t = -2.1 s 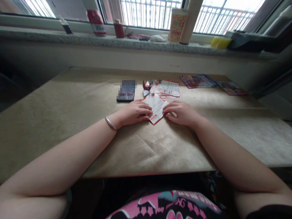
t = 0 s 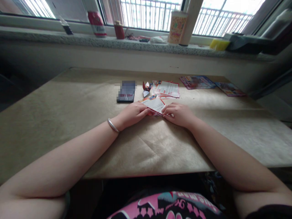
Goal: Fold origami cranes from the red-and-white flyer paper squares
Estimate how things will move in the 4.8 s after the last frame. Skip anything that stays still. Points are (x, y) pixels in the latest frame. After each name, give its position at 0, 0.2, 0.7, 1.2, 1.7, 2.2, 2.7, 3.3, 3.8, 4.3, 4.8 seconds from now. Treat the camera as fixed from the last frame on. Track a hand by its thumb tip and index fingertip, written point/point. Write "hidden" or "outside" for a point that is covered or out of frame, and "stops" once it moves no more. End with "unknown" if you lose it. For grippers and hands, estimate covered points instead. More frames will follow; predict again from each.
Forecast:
left hand: (151, 110)/(151, 115) (148, 108)/(146, 110) (145, 110)/(145, 112) (145, 109)/(144, 110) (145, 108)/(144, 109) (149, 115)/(147, 114) (150, 113)/(149, 112) (151, 113)/(151, 111) (153, 116)/(154, 110) (155, 118)/(158, 109) (155, 118)/(159, 109)
right hand: (164, 116)/(163, 116) (163, 116)/(163, 116) (163, 115)/(159, 114) (162, 114)/(158, 114) (162, 113)/(159, 114) (162, 113)/(159, 114) (163, 111)/(160, 111) (163, 111)/(160, 111) (163, 111)/(160, 111) (169, 109)/(165, 107) (165, 112)/(162, 112)

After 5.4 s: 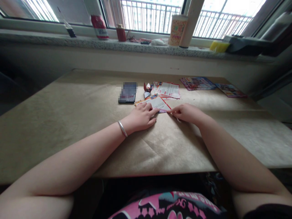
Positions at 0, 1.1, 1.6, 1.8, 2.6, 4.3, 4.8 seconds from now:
left hand: (156, 119)/(159, 110) (156, 119)/(159, 110) (157, 120)/(159, 110) (158, 120)/(162, 111) (159, 120)/(160, 113) (140, 113)/(140, 116) (152, 113)/(150, 113)
right hand: (172, 114)/(168, 114) (179, 113)/(175, 113) (169, 112)/(164, 113) (167, 112)/(165, 113) (166, 114)/(165, 114) (164, 113)/(165, 114) (164, 113)/(163, 112)

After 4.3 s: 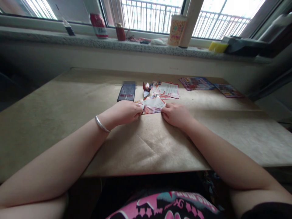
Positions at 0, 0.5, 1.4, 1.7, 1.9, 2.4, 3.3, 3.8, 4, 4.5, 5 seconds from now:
left hand: (139, 113)/(139, 115) (151, 113)/(149, 112) (149, 111)/(148, 112) (153, 112)/(150, 114) (152, 111)/(149, 113) (148, 107)/(145, 109) (150, 108)/(147, 109) (155, 112)/(151, 114) (155, 112)/(151, 113) (151, 109)/(148, 111) (145, 104)/(142, 105)
right hand: (163, 113)/(164, 114) (163, 113)/(162, 112) (162, 112)/(161, 112) (160, 114)/(160, 114) (161, 114)/(161, 114) (169, 110)/(169, 110) (165, 111)/(164, 112) (160, 113)/(160, 115) (159, 113)/(159, 115) (166, 111)/(165, 112) (171, 111)/(169, 112)

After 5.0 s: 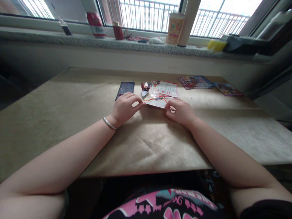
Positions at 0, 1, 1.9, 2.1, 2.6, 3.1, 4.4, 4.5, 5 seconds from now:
red-and-white flyer paper square: (156, 103) (155, 107) (153, 109) (154, 110) (153, 111) (154, 110) (156, 109) stops
left hand: (143, 103)/(140, 105) (149, 115)/(153, 113) (152, 115)/(149, 113) (153, 118)/(150, 114) (153, 126)/(154, 112) (153, 128)/(155, 115) (143, 117)/(152, 113) (147, 117)/(153, 115) (149, 117)/(153, 116)
right hand: (169, 110)/(168, 111) (165, 109)/(162, 108) (164, 111)/(161, 112) (167, 109)/(161, 108) (166, 110)/(160, 107) (164, 111)/(161, 111) (164, 116)/(158, 115) (163, 118)/(159, 117) (162, 116)/(162, 120)

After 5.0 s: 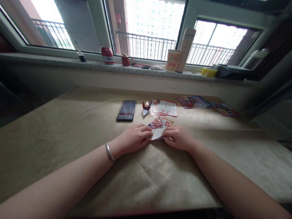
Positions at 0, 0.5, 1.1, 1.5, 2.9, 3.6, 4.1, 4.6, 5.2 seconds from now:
right hand: (163, 138)/(163, 141) (163, 133)/(164, 137) (162, 130)/(163, 131) (163, 132)/(164, 133) (160, 132)/(160, 131) (162, 131)/(163, 133) (159, 129)/(161, 129) stops

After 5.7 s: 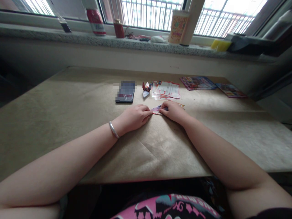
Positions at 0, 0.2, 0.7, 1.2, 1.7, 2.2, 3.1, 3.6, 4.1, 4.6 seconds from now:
left hand: (151, 116)/(153, 114) (151, 116)/(153, 115) (150, 116)/(151, 115) (149, 116)/(152, 114) (149, 116)/(152, 114) (150, 115)/(152, 114) (143, 114)/(145, 116) (143, 113)/(146, 113) (150, 116)/(153, 115) (149, 116)/(153, 114)

